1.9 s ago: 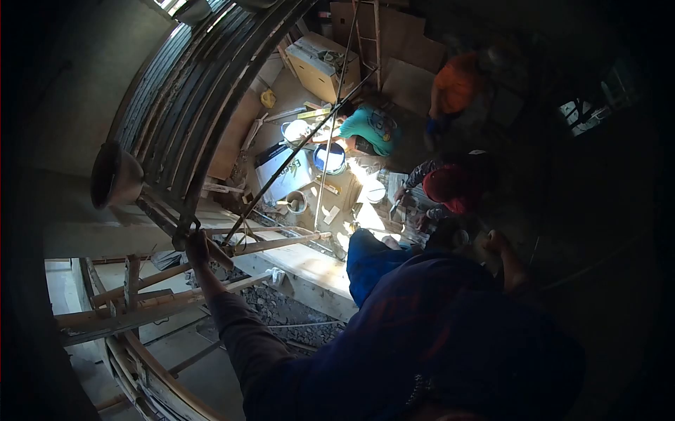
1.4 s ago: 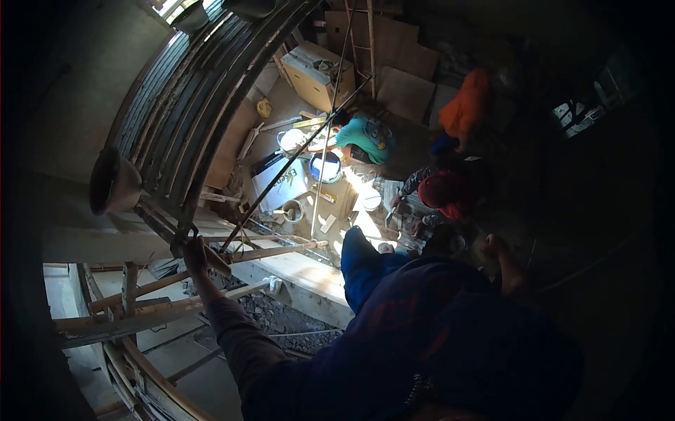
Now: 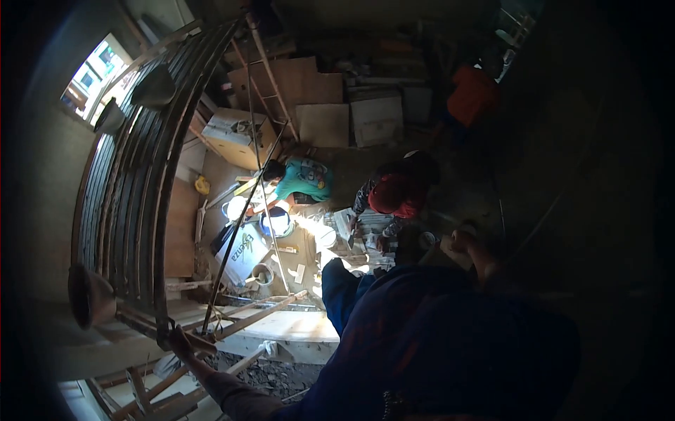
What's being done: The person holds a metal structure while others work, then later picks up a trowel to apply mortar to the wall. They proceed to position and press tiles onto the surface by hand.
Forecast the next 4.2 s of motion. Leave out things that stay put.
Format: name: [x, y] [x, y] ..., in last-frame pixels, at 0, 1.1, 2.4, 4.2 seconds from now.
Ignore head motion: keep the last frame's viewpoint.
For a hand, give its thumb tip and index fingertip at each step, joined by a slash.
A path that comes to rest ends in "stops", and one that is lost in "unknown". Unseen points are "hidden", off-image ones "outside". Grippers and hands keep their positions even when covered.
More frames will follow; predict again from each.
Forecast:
left hand: [179, 328]/[169, 323] [181, 330]/[170, 323] [180, 327]/[180, 332] [178, 327]/[178, 331]

